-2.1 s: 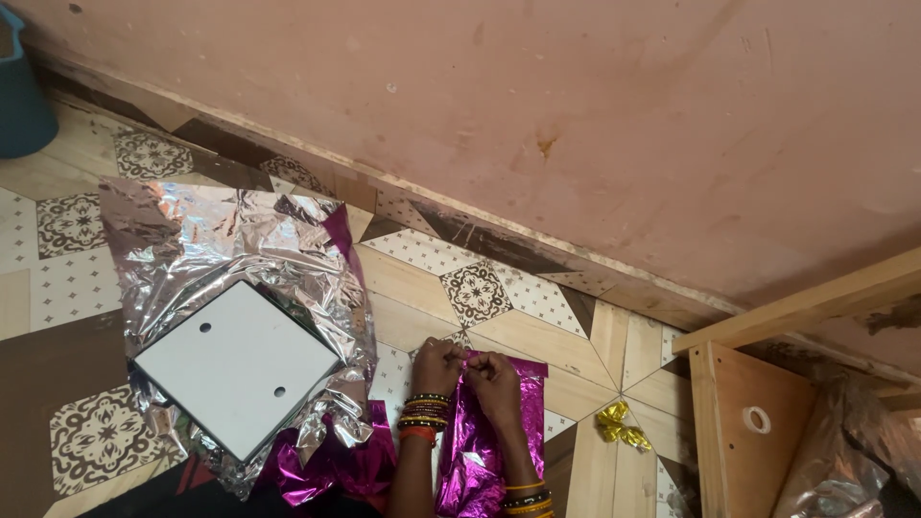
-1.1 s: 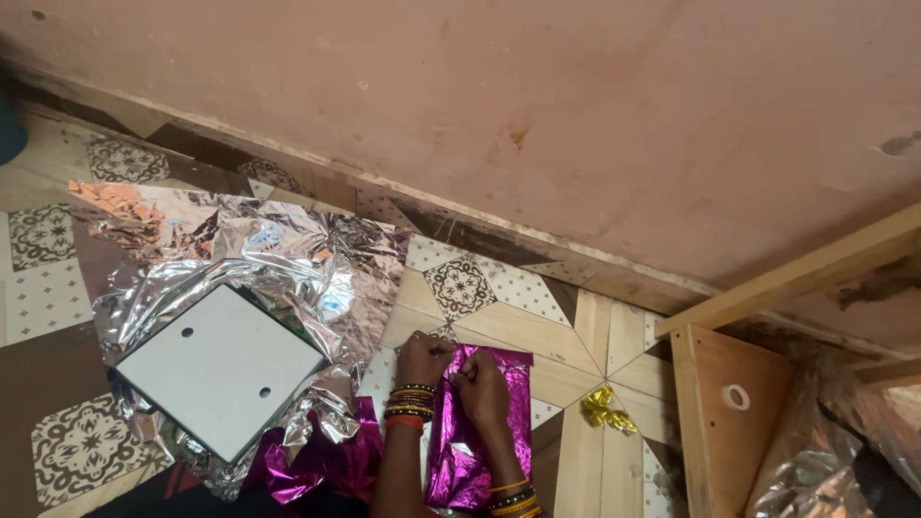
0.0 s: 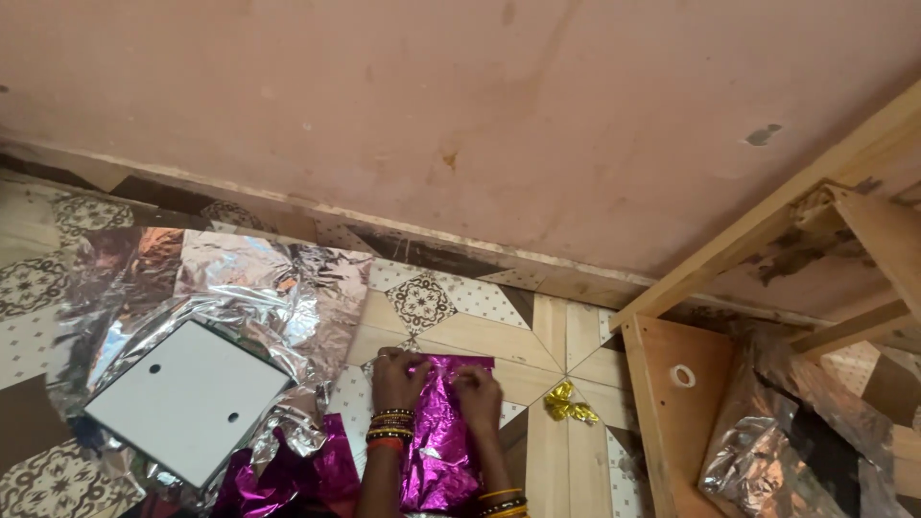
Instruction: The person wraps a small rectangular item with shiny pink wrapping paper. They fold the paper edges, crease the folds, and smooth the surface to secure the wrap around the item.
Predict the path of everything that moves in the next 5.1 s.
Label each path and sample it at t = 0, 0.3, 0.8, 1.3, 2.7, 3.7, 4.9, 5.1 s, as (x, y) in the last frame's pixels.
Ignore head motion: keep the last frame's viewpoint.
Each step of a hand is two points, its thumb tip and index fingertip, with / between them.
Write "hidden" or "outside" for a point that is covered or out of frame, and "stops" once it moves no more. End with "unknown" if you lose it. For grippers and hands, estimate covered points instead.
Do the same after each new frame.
left hand: (430, 365)/(419, 361) (435, 353)/(426, 356) (404, 362)/(407, 352) (393, 371)/(410, 355) (394, 380)/(410, 361) (396, 374)/(411, 360) (413, 362)/(410, 352) (414, 365)/(412, 356)
right hand: (456, 377)/(457, 371) (500, 363)/(497, 358) (431, 370)/(428, 360) (419, 380)/(411, 371) (406, 381)/(412, 369) (427, 369)/(427, 379) (423, 368)/(433, 387) (424, 367)/(435, 387)

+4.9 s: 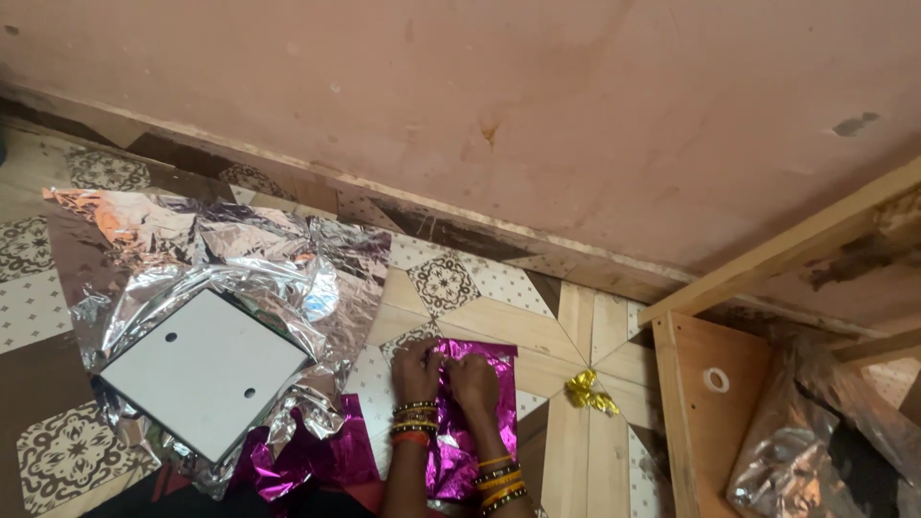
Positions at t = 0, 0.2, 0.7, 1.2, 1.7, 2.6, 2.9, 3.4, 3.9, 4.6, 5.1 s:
left hand: (437, 354)/(434, 342) (437, 356)/(436, 346) (430, 351)/(427, 346) (444, 364)/(429, 342) (481, 379)/(493, 357) (490, 374)/(494, 359) (491, 374)/(495, 358) (500, 369)/(502, 341) (500, 375)/(497, 360) (499, 374)/(495, 362) (492, 379)/(493, 358)
right hand: (446, 359)/(455, 380) (447, 359)/(457, 380) (501, 357)/(497, 373) (538, 356)/(532, 368) (508, 369)/(504, 353) (515, 357)/(513, 356) (507, 357)/(508, 354) (515, 359)/(513, 352) (511, 361)/(512, 356) (506, 366)/(504, 362) (506, 373)/(503, 361)

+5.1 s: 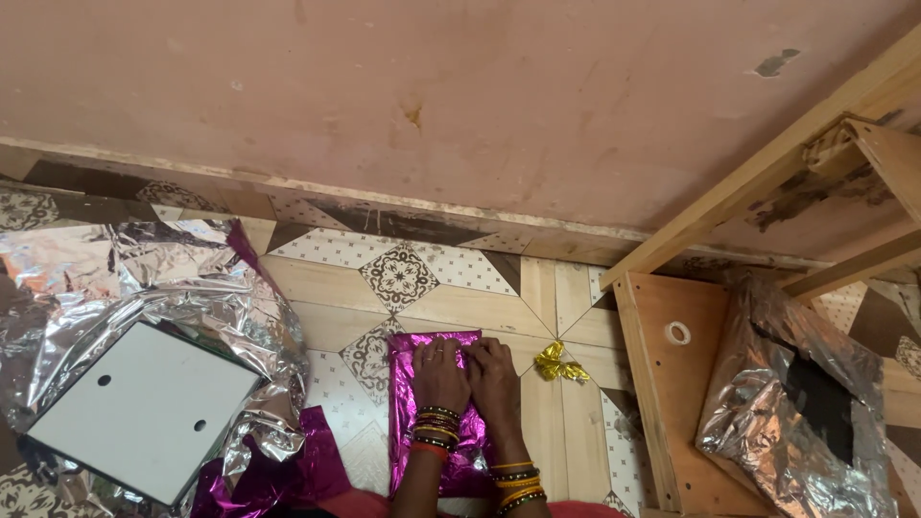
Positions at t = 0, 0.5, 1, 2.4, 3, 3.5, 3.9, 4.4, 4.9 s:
left hand: (458, 365)/(457, 344) (456, 365)/(457, 340) (464, 367)/(462, 347) (394, 351)/(399, 338) (392, 366)/(401, 346) (390, 365)/(403, 345) (388, 363)/(402, 344) (423, 367)/(423, 344) (426, 371)/(428, 349)
right hand: (469, 358)/(466, 347) (504, 355)/(499, 330) (487, 350)/(483, 338) (409, 363)/(407, 354) (411, 372)/(402, 349) (406, 376)/(403, 361) (452, 354)/(453, 343) (463, 368)/(450, 346) (460, 373)/(450, 347)

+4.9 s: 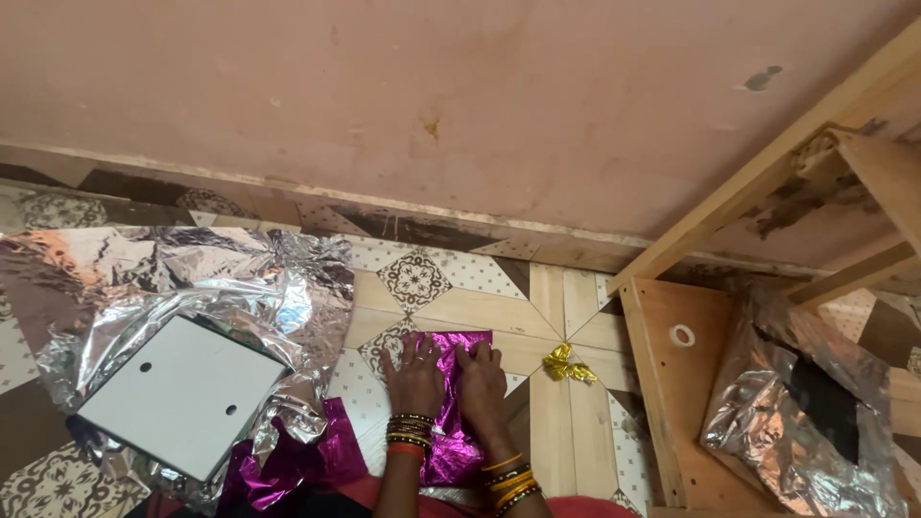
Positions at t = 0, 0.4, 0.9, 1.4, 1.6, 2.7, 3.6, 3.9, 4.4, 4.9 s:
shiny pink foil-wrapped rectangular package: (452, 409) (454, 411) (451, 407) (454, 409) (454, 411) (453, 344) stops
left hand: (434, 368)/(437, 347) (437, 367)/(433, 340) (439, 368)/(435, 341) (440, 366)/(435, 342) (437, 365)/(435, 354) (410, 380)/(409, 361) (458, 391)/(463, 389) (459, 391)/(461, 383) (465, 389)/(473, 371) (428, 372)/(435, 354)
right hand: (467, 371)/(458, 346) (488, 358)/(485, 341) (448, 375)/(438, 344) (462, 359)/(460, 331) (495, 372)/(496, 378) (469, 356)/(467, 367) (479, 395)/(471, 379) (472, 410)/(476, 395) (474, 392)/(476, 390) (474, 385)/(475, 394)

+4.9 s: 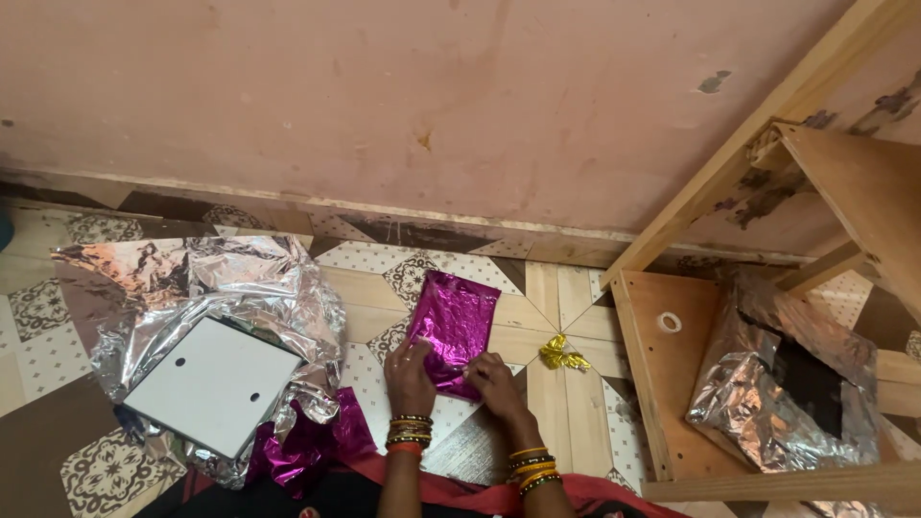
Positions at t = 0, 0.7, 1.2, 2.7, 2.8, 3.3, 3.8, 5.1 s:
left hand: (423, 361)/(429, 344) (436, 364)/(432, 358) (432, 356)/(434, 338) (417, 339)/(424, 334) (418, 341)/(424, 337) (414, 337)/(408, 332) (412, 336)/(401, 323) (410, 339)/(406, 336)
right hand: (466, 372)/(467, 381) (466, 381)/(464, 368) (437, 385)/(442, 354) (424, 358)/(426, 353) (426, 359)/(420, 353) (417, 364)/(420, 344) (415, 360)/(422, 348) (415, 355)/(425, 361)

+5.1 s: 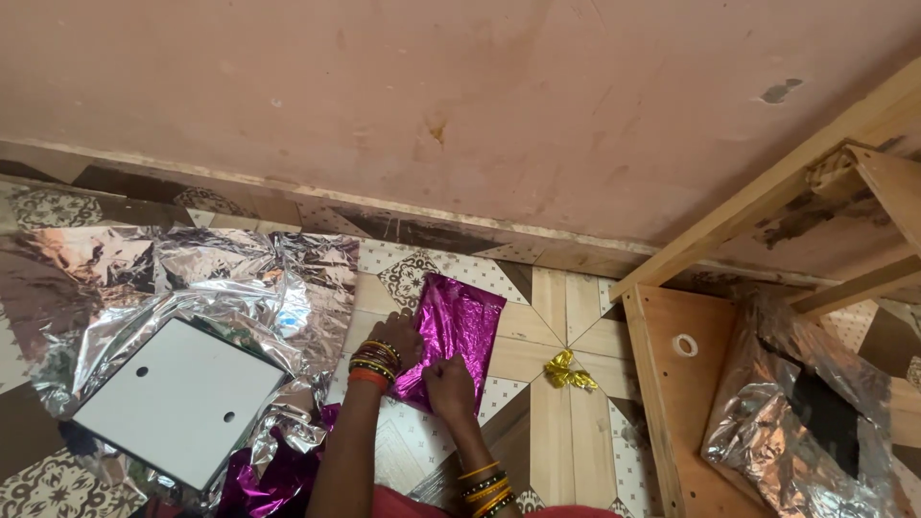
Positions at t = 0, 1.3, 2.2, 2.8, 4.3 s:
left hand: (417, 348)/(413, 344) (416, 374)/(433, 355) (466, 401)/(455, 389) (463, 390)/(448, 390) (464, 407)/(456, 400)
right hand: (423, 367)/(433, 373) (454, 370)/(455, 372) (472, 398)/(479, 381) (464, 420)/(471, 401) (488, 408)/(494, 392)

